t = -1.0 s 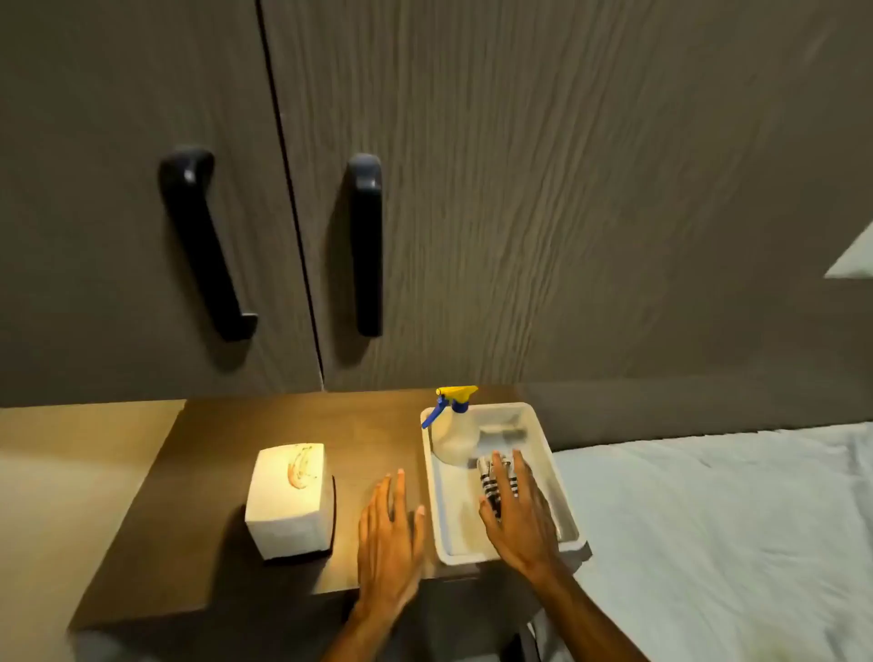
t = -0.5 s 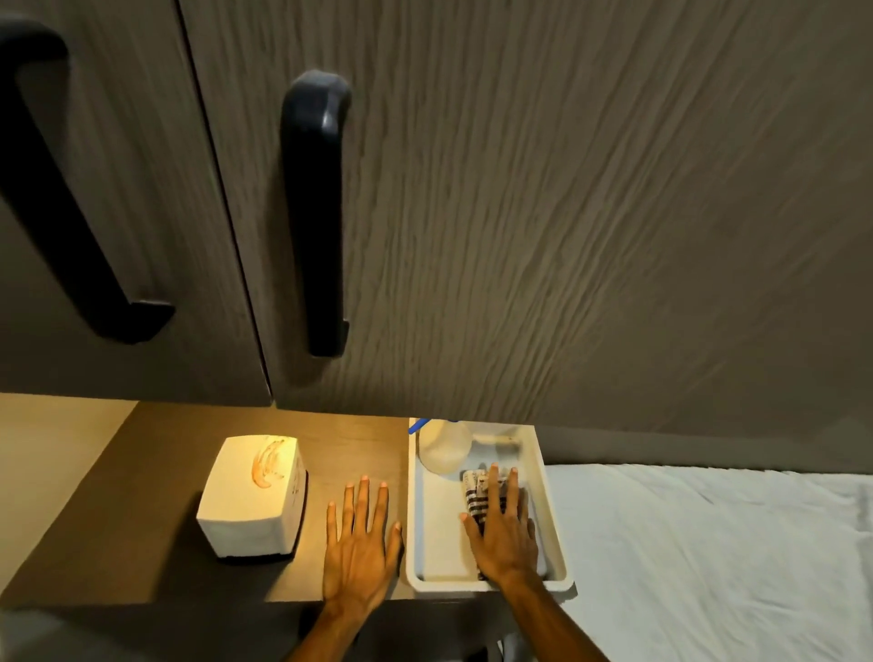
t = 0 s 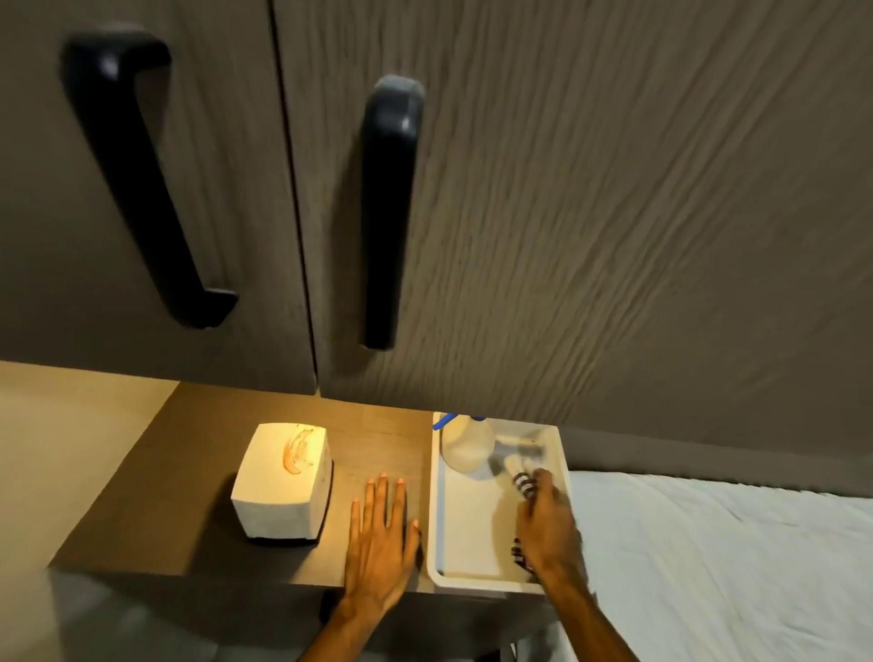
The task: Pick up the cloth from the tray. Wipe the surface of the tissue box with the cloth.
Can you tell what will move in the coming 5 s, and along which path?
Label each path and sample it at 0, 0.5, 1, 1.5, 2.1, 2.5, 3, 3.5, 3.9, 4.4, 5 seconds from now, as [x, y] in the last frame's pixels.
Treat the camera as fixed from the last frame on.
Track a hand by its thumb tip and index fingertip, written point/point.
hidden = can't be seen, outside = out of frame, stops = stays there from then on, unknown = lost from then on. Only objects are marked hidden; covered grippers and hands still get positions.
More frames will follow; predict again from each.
black and white checked cloth: [525, 502] [360, 483] [229, 422] [244, 430] [251, 412] [259, 427] [254, 416] [258, 415] [260, 421] [262, 421] [266, 412]
left hand: [418, 521]/[398, 482] [275, 458]/[272, 422] [269, 473]/[268, 429] [268, 460]/[263, 420] [256, 461]/[262, 428] stops
right hand: [522, 494]/[542, 475] [370, 483]/[377, 455] [236, 460]/[265, 426] [232, 474]/[277, 431] [248, 454]/[271, 405] [250, 482]/[275, 426] [252, 464]/[273, 411] [253, 453]/[279, 407] [247, 464]/[280, 416] [255, 472]/[279, 420] [270, 434]/[288, 400]

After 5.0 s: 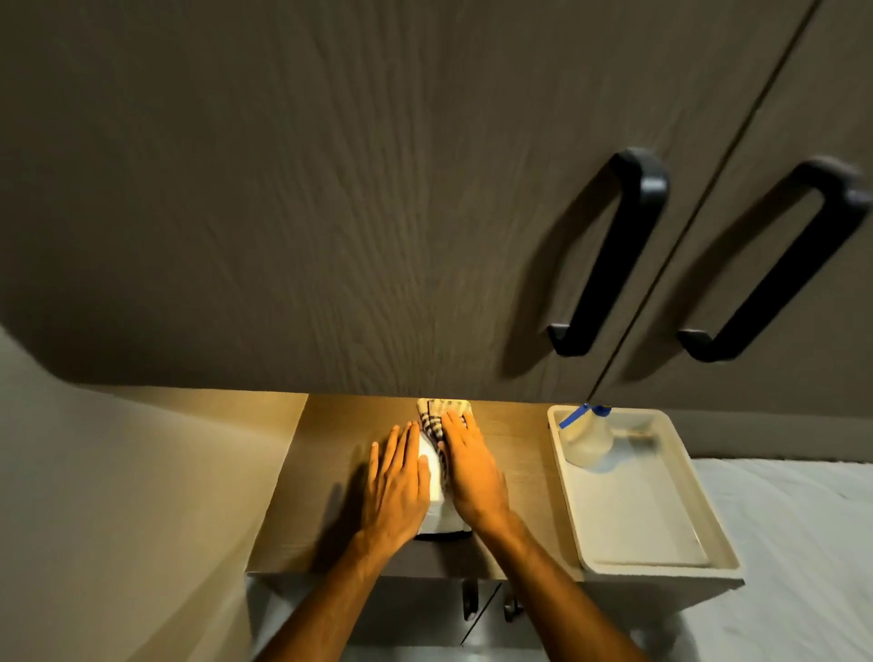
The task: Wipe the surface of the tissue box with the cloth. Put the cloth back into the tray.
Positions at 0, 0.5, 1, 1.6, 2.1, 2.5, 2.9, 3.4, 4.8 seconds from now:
black and white checked cloth: [441, 422] [511, 485] [476, 432] [476, 440] [476, 439] [469, 434] [473, 445] [466, 441] [660, 487]
left hand: [422, 464]/[412, 437] [465, 440]/[459, 414] [482, 441]/[459, 412] [486, 445]/[455, 419] [472, 439]/[453, 409] [479, 443]/[456, 409] [473, 438]/[457, 409] [482, 446]/[465, 416] [565, 483]/[564, 446]
right hand: [436, 442]/[442, 410] [527, 487]/[516, 483] [486, 441]/[481, 427] [487, 442]/[477, 435] [487, 446]/[479, 436] [477, 441]/[470, 429] [480, 459]/[474, 447] [473, 449]/[467, 443] [676, 501]/[664, 494]

